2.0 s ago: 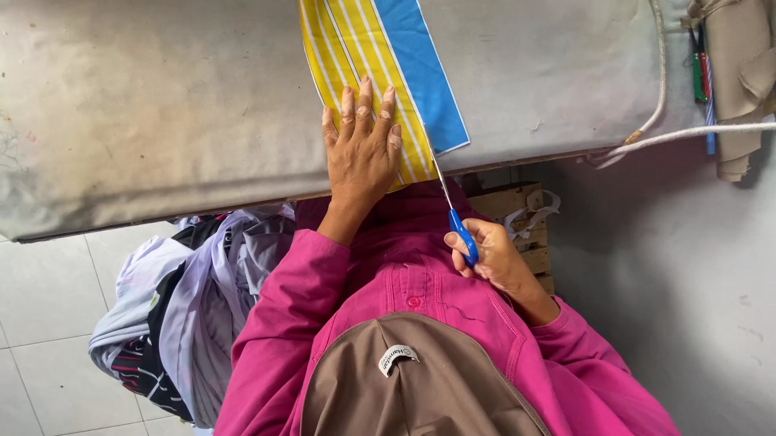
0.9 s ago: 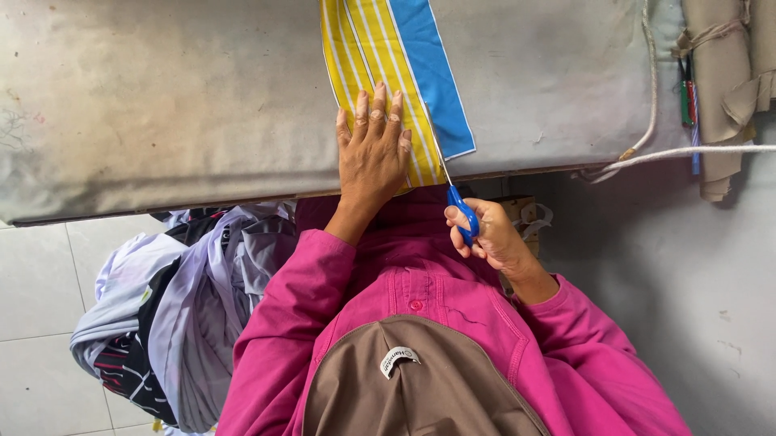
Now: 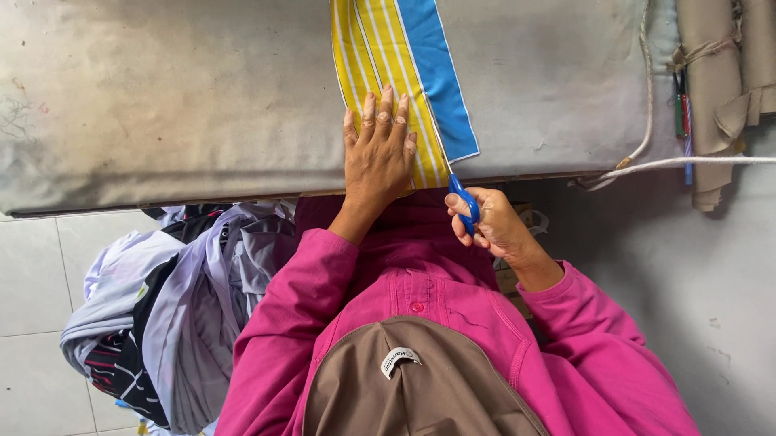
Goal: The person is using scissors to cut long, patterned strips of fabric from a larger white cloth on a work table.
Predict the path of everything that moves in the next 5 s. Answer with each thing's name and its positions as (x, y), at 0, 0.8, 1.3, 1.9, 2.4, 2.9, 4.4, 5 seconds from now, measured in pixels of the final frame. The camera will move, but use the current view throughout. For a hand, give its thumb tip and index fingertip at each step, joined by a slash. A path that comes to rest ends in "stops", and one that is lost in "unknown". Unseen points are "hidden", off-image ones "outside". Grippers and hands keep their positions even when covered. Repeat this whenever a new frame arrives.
blue-handled scissors: (455, 180) (450, 168) (478, 195) (545, 20) (549, 11) stops
white cloth with yellow and blue strips: (400, 82) (400, 82) (400, 82) (400, 82) (400, 82) (400, 82) outside outside
left hand: (411, 134)/(405, 95) (407, 134)/(402, 96) (406, 138)/(403, 103) (417, 137)/(414, 97) (427, 129)/(424, 90) (384, 5)/outside outside outside
right hand: (450, 194)/(450, 212) (445, 180)/(445, 199) (483, 226)/(472, 235) (534, 75)/(573, 41) (527, 69)/(556, 35) (540, 65)/(559, 49) outside (437, 10)/outside

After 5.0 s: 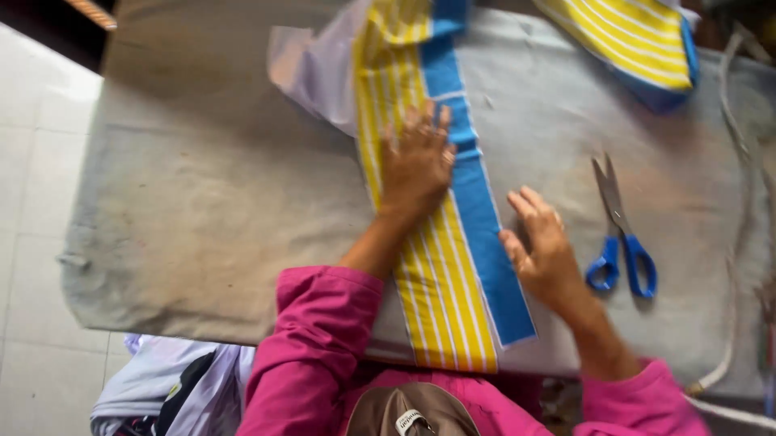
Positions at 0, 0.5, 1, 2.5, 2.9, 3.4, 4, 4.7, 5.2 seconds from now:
blue-handled scissors: (621, 226) (622, 236) (604, 279) (499, 342) (495, 330) (492, 327) (487, 312) (479, 295) (475, 280)
white cloth with yellow and blue strips: (406, 103) (429, 213) stops
left hand: (453, 149)/(447, 109) (443, 178)/(433, 146) (437, 187)/(429, 152) (414, 156)/(409, 128) (412, 156)/(410, 128) (412, 156)/(410, 128) (413, 157)/(408, 129) stops
right hand: (505, 234)/(511, 197) (607, 286)/(625, 274) (613, 317)/(605, 313) (498, 374)/(497, 384) (497, 359)/(492, 368) (485, 357)/(498, 372) (478, 339)/(491, 353) (470, 321)/(482, 336) (466, 304)/(472, 319)

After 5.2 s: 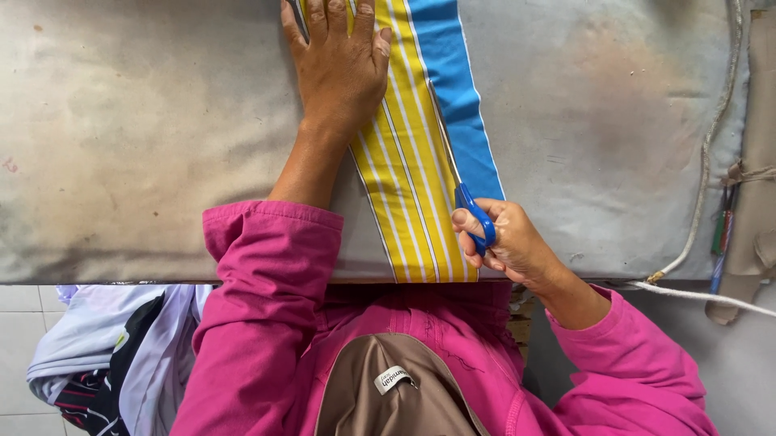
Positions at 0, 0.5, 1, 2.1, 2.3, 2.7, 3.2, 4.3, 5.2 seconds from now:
blue-handled scissors: (461, 187) (453, 169) (450, 153) (445, 126) (440, 112) (439, 109) (435, 97) (426, 66) (511, 54)
right hand: (454, 213)/(460, 229) (449, 196)/(453, 211) (448, 175)/(447, 197) (441, 148)/(440, 172) (434, 132)/(434, 159) (432, 130)/(435, 156) (425, 120)/(430, 144) (414, 86)/(422, 112) (489, 83)/(492, 93)

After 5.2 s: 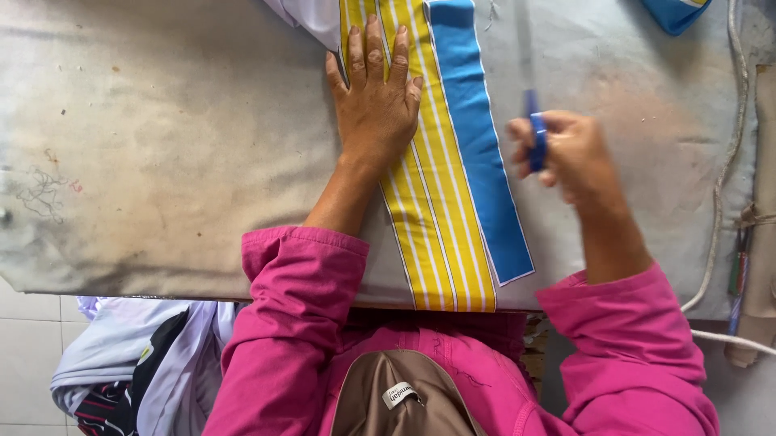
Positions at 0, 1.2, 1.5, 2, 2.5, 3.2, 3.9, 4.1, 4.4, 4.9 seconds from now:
blue-handled scissors: (531, 99) (683, 87) (683, 87) (683, 87) (683, 87) (683, 87) (683, 87) (683, 87) (683, 87) (657, 92)
white cloth with yellow and blue strips: (427, 121) (467, 104) (491, 140) (480, 138) (433, 118) (430, 142) (427, 137) (427, 141) stops
left hand: (416, 78)/(401, 26) (485, 318)/(491, 318) (499, 386)/(510, 382) (360, 27)/(350, 22) (286, 100)/(276, 104) (495, 193)/(518, 155) (514, 218)/(532, 180) (514, 218)/(534, 182) (516, 219)/(536, 181) (520, 213)/(533, 160)
right hand: (512, 126)/(514, 134) (634, 334)/(632, 340) (671, 396)/(665, 403) (616, 379)/(610, 361) (584, 334)/(580, 343) (500, 354)/(500, 362) (575, 327)/(580, 330) (565, 352)/(579, 335) (607, 288)/(607, 279) (654, 108)/(667, 89)

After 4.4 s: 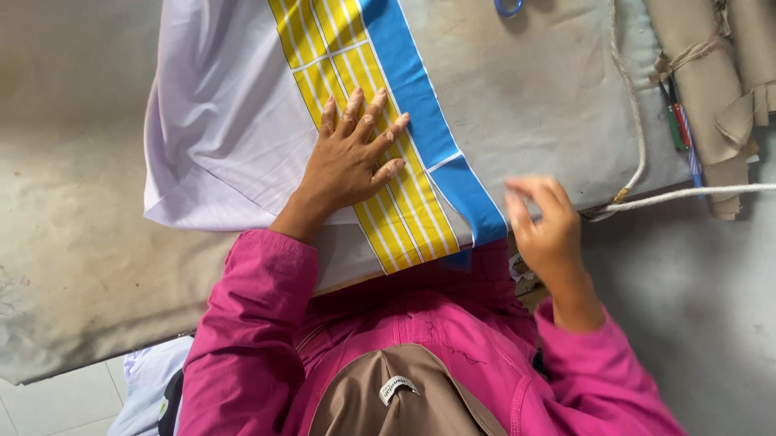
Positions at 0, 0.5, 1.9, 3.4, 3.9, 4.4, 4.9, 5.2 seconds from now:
blue-handled scissors: (508, 5) outside (456, 233) (432, 196) (430, 192) (423, 182) (418, 175) (413, 167)
left hand: (404, 162)/(409, 119) (401, 154)/(395, 102) (384, 142)/(366, 96) stops
right hand: (510, 191)/(507, 183) (509, 5)/outside (463, 260)/(461, 274) (439, 216)/(440, 234) (436, 214)/(438, 230) (428, 203)/(432, 222) (425, 194)/(427, 216) (418, 186)/(421, 207)

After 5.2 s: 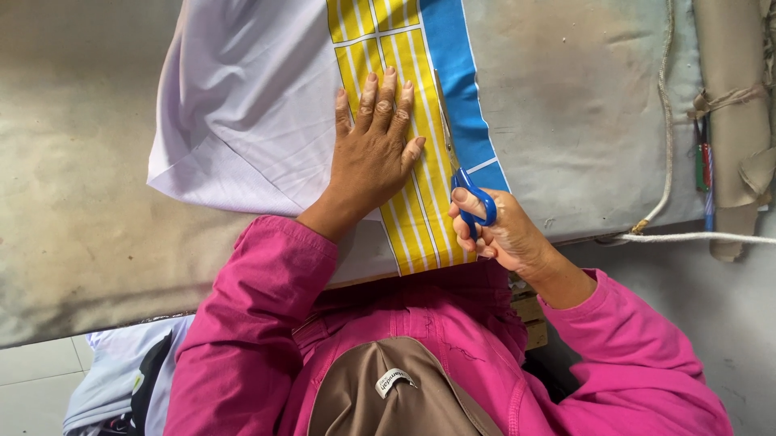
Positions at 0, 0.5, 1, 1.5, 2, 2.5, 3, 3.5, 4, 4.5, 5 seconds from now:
blue-handled scissors: (458, 172) (457, 172) (453, 158) (451, 141) (451, 128) (448, 122) (447, 120) (563, 70) stops
white cloth with yellow and blue strips: (337, 115) (337, 115) (337, 115) (337, 115) (337, 115) (337, 115) (337, 115) (337, 115) (345, 108) (344, 125) (341, 99)
left hand: (423, 138)/(410, 84) (421, 137)/(409, 82) (421, 139)/(409, 84) (422, 138)/(409, 83) (422, 137)/(408, 82) (422, 138)/(409, 83) (422, 139)/(409, 83) (374, 99)/(366, 70) (164, 123)/(162, 133) (165, 55)/(152, 85) outside
right hand: (457, 191)/(453, 212) (450, 196)/(452, 213) (447, 178)/(447, 199) (448, 159)/(444, 184) (447, 144)/(442, 171) (441, 140)/(441, 164) (437, 140)/(441, 162) (547, 148)/(564, 133) (601, 229)/(599, 232) (580, 195)/(571, 200) (464, 25)/(465, 27)

